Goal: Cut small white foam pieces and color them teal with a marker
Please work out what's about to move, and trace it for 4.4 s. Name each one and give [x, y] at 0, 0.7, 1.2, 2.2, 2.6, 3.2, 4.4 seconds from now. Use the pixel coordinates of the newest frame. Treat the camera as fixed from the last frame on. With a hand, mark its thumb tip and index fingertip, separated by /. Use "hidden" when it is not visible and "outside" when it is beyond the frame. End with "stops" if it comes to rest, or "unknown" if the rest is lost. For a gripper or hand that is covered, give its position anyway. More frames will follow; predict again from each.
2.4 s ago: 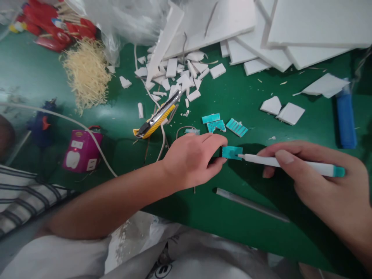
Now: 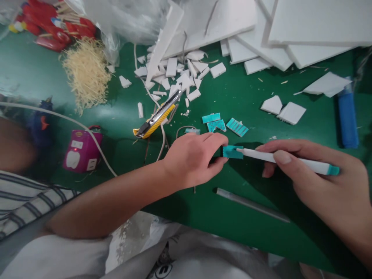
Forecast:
white marker with teal end: [289, 160] [285, 160] [284, 159] [281, 159] [289, 163] [294, 166] [308, 160]
teal rectangular foam piece: [232, 152] [233, 152] [233, 152] [233, 152] [232, 152] [233, 152] [237, 146]
left hand: [221, 156]/[221, 149] [221, 156]/[221, 149] [221, 156]/[222, 148] [221, 156]/[221, 149] [220, 155]/[221, 149] [220, 156]/[221, 149] [230, 159]/[223, 145]
right hand: [269, 150]/[260, 153] [267, 153]/[258, 157] [265, 152]/[256, 153] [265, 153]/[256, 153] [270, 150]/[260, 158] [270, 152]/[262, 163] [288, 144]/[277, 152]

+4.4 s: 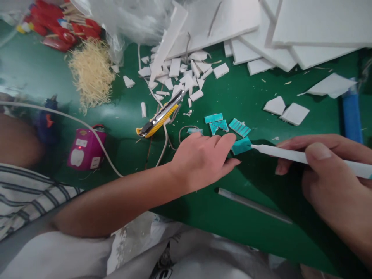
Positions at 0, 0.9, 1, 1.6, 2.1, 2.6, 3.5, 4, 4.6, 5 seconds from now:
white marker with teal end: [314, 160] [303, 159] [304, 159] [299, 162] [297, 157] [304, 164] [310, 163] [307, 162] [319, 127] [329, 98]
teal rectangular foam piece: [241, 146] [235, 152] [235, 152] [235, 152] [236, 153] [236, 152] [236, 152] [235, 152] [236, 153] [234, 155]
left hand: [234, 158]/[227, 145] [225, 156]/[224, 149] [225, 155]/[225, 150] [224, 155]/[225, 150] [224, 156]/[225, 150] [223, 156]/[225, 150] [223, 155]/[225, 150] [223, 155]/[225, 150] [223, 156]/[225, 150] [221, 161]/[222, 153]
right hand: [294, 143]/[283, 152] [281, 146]/[272, 152] [281, 145]/[271, 151] [279, 148]/[271, 161] [277, 145]/[269, 152] [283, 146]/[273, 160] [287, 147]/[276, 160] [284, 145]/[275, 159] unknown

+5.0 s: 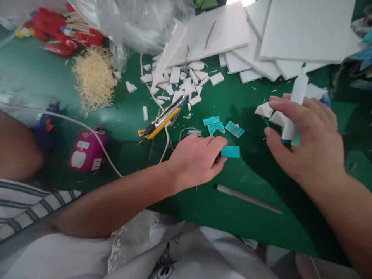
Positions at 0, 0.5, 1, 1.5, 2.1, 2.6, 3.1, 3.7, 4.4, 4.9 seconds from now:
white marker with teal end: [295, 105] [281, 113] [295, 111] [287, 120] [278, 130] [286, 144] [305, 155] [289, 151] [283, 151] [286, 157]
teal rectangular foam piece: [230, 152] [230, 158] [225, 142] [222, 139] [225, 132] [227, 125] stops
pentagon-shaped foam piece: [264, 110] [263, 114] [259, 122] [258, 140] [253, 142] [238, 152] [235, 152] [231, 146] stops
teal striped foam piece: [234, 129] [234, 129] [234, 129] [234, 129] [238, 124] [241, 117] stops
notched teal foam piece: [216, 128] [216, 128] [216, 128] [216, 128] [216, 123] [217, 118] stops
left hand: [219, 155]/[220, 149] [220, 164]/[219, 158] [215, 150]/[216, 141] [222, 161]/[214, 162] [220, 157]/[219, 143] [228, 162]/[228, 143] [229, 158]/[230, 142] [228, 148]/[227, 139] stops
right hand: [269, 129]/[267, 106] [263, 138]/[258, 111] [268, 136]/[269, 109] [263, 139]/[257, 126] [258, 147]/[254, 137] [255, 156]/[254, 141] [294, 146]/[283, 142] [259, 141]/[261, 143] [261, 141]/[260, 148] [261, 144]/[260, 154]

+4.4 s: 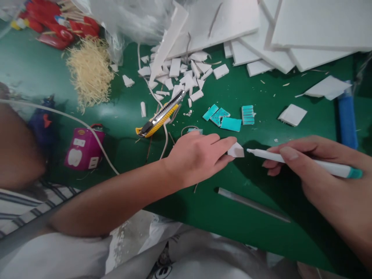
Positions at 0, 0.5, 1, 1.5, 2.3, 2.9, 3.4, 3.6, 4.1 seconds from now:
white marker with teal end: [305, 162] [309, 170] [307, 166] [305, 162] [301, 161] [304, 161] [307, 166] [306, 164] [304, 161]

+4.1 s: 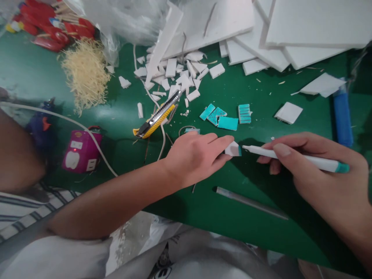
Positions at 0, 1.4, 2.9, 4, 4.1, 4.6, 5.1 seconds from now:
white marker with teal end: [296, 158] [299, 163] [291, 159] [294, 163] [290, 158] [291, 158] [288, 156]
right hand: [271, 145]/[267, 152] [270, 147]/[267, 155] [266, 149]/[264, 151] stops

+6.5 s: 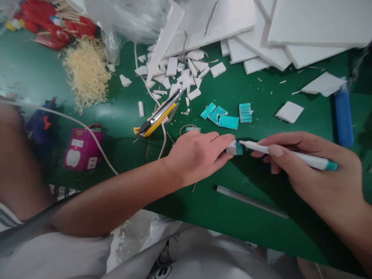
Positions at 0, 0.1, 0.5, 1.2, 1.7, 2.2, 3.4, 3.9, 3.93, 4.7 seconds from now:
white marker with teal end: [288, 154] [288, 154] [294, 161] [290, 158] [291, 158] [288, 156] [301, 159] [294, 158] stops
left hand: [230, 152]/[230, 141] [230, 151]/[230, 141] [230, 151]/[230, 141] [229, 151]/[229, 141] [229, 151]/[229, 141] [229, 151]/[230, 141] [221, 153]/[227, 138] [223, 152]/[226, 143] stops
right hand: [264, 144]/[262, 146] [263, 144]/[261, 148] [264, 147]/[260, 153] [265, 146]/[261, 155] [264, 146]/[260, 153] [262, 145]/[259, 151] [277, 142]/[272, 148] [268, 145]/[266, 151] stops

